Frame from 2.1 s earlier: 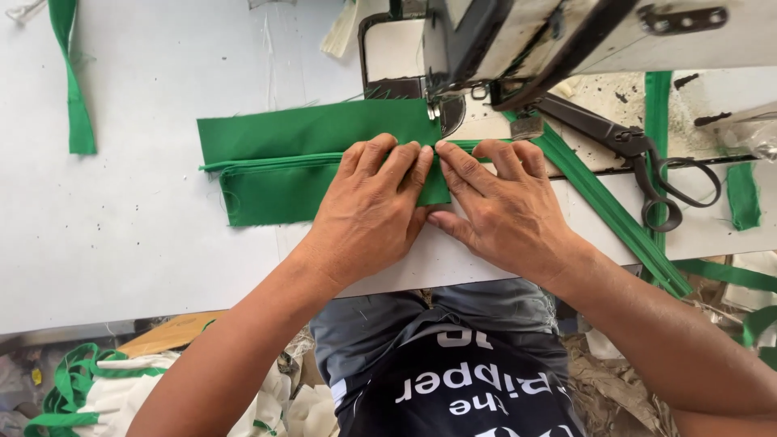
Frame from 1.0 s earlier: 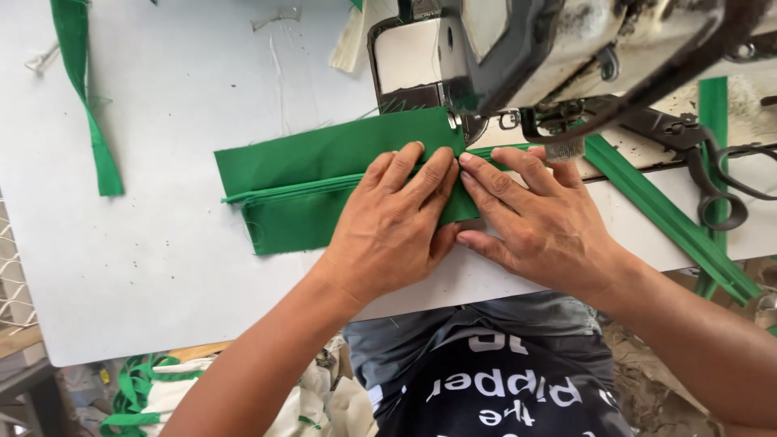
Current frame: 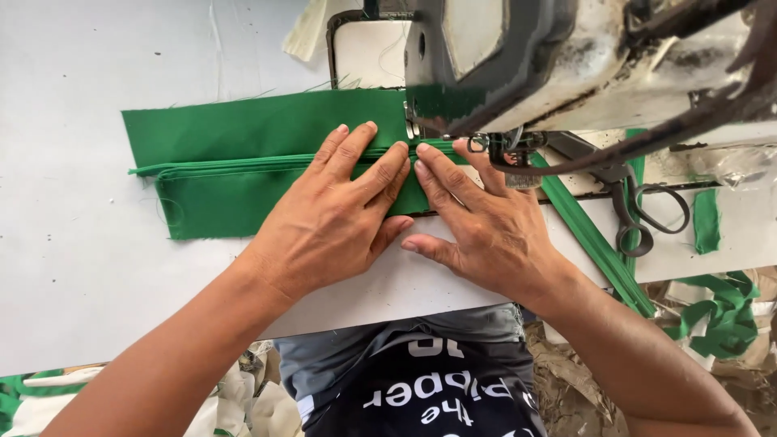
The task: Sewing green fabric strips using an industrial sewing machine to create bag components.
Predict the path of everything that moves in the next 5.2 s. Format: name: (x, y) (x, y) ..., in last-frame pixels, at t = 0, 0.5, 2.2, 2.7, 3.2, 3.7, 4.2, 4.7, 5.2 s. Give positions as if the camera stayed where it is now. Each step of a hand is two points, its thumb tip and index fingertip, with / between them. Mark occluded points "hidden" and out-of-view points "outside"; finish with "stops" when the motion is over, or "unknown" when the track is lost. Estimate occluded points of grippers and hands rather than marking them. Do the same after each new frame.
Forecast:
green fabric panel with zipper: (279, 161) (279, 162) (277, 156) (280, 155) (279, 156) (288, 172) (488, 251) (430, 255) (425, 256)
left hand: (412, 216)/(403, 159) (408, 210)/(401, 157) (407, 200)/(407, 146) (408, 204)/(407, 146) (407, 205)/(407, 146) (415, 211)/(408, 150) (523, 219)/(455, 162) (435, 239)/(441, 178) (426, 227)/(396, 168)
right hand: (401, 240)/(418, 167) (402, 230)/(418, 168) (729, 176)/(738, 164) unknown

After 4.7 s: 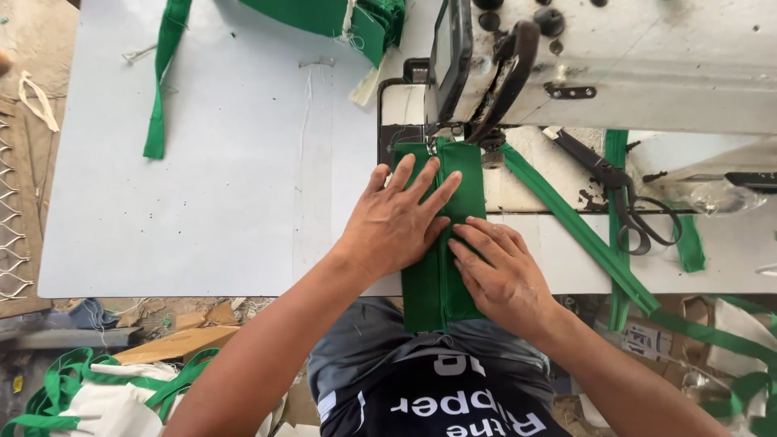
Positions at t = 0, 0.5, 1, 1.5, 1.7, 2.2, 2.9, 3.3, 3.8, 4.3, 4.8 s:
green fabric panel with zipper: (442, 235) (438, 234) (436, 231) (434, 231) (432, 229) (434, 235) (441, 246) (439, 249) (455, 218) (457, 163) (459, 174)
left hand: (446, 222)/(452, 178) (439, 211)/(420, 170) (408, 170)/(373, 133) (410, 172)/(408, 181) (394, 173)/(404, 186) (351, 139)/(344, 150) (454, 324)/(443, 284) (423, 324)/(442, 307) (465, 265)/(480, 263) (439, 190)/(431, 167) (443, 177)/(433, 164)
right hand: (456, 261)/(449, 247) (452, 265)/(440, 250) (452, 264)/(438, 250) (449, 261)/(435, 247) (449, 260)/(433, 247) (450, 262)/(437, 249) (454, 275)/(443, 259) (454, 281)/(442, 262) (482, 245)/(470, 225) (481, 193)/(522, 227) (488, 197)/(516, 224)

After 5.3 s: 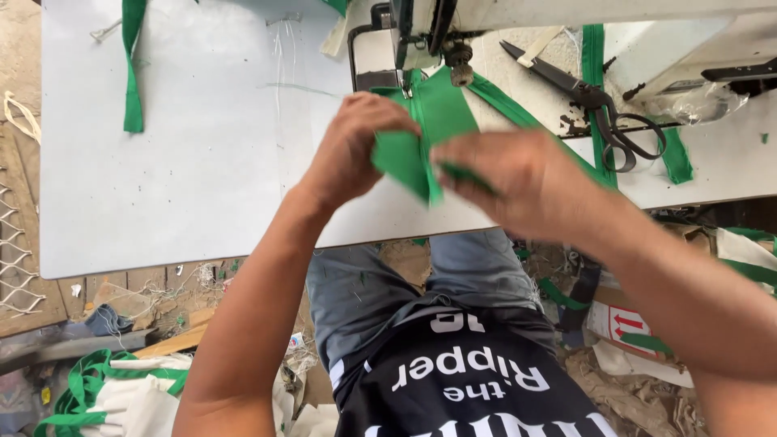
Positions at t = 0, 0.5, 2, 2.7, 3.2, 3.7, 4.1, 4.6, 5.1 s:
green fabric panel with zipper: (425, 134) (418, 173) (425, 160) (422, 146) (417, 127) (416, 122) (418, 121) (412, 114) (406, 114)
left hand: (393, 138)/(419, 139) (389, 193)/(417, 173) (413, 161)/(420, 139) (406, 146)/(416, 126) (395, 135)/(414, 114) (401, 135)/(414, 121) (399, 155)/(413, 147) (398, 192)/(418, 158) (421, 175)/(421, 167)
right hand: (442, 182)/(435, 170) (417, 234)/(421, 171) (420, 217)/(426, 175) (412, 203)/(422, 156) (407, 178)/(417, 134) (415, 169)/(417, 136) (431, 186)/(419, 169) (432, 187)/(428, 180) (440, 184)/(432, 187)

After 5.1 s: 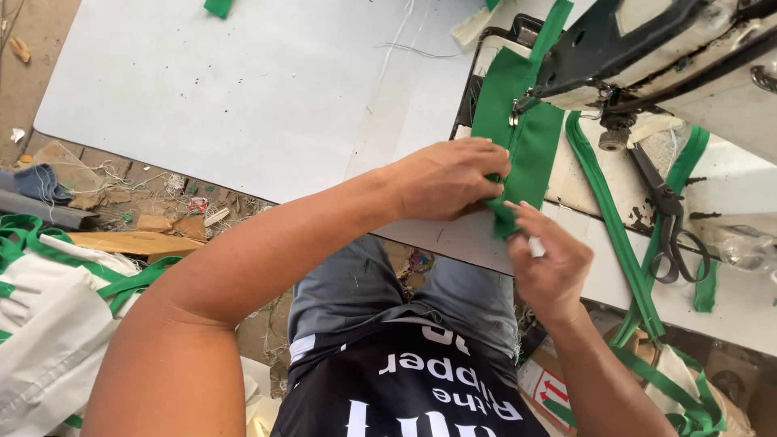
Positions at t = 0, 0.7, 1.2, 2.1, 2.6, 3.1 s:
left hand: (491, 203)/(493, 195) (461, 223)/(492, 218) (473, 211)/(512, 192) (484, 223)/(504, 196) (481, 221)/(502, 194) (484, 203)/(500, 177)
right hand: (520, 226)/(510, 224) (498, 236)/(495, 233) (495, 239)/(494, 232) (489, 231)/(504, 205) (491, 225)/(501, 206) (499, 202)/(506, 186)

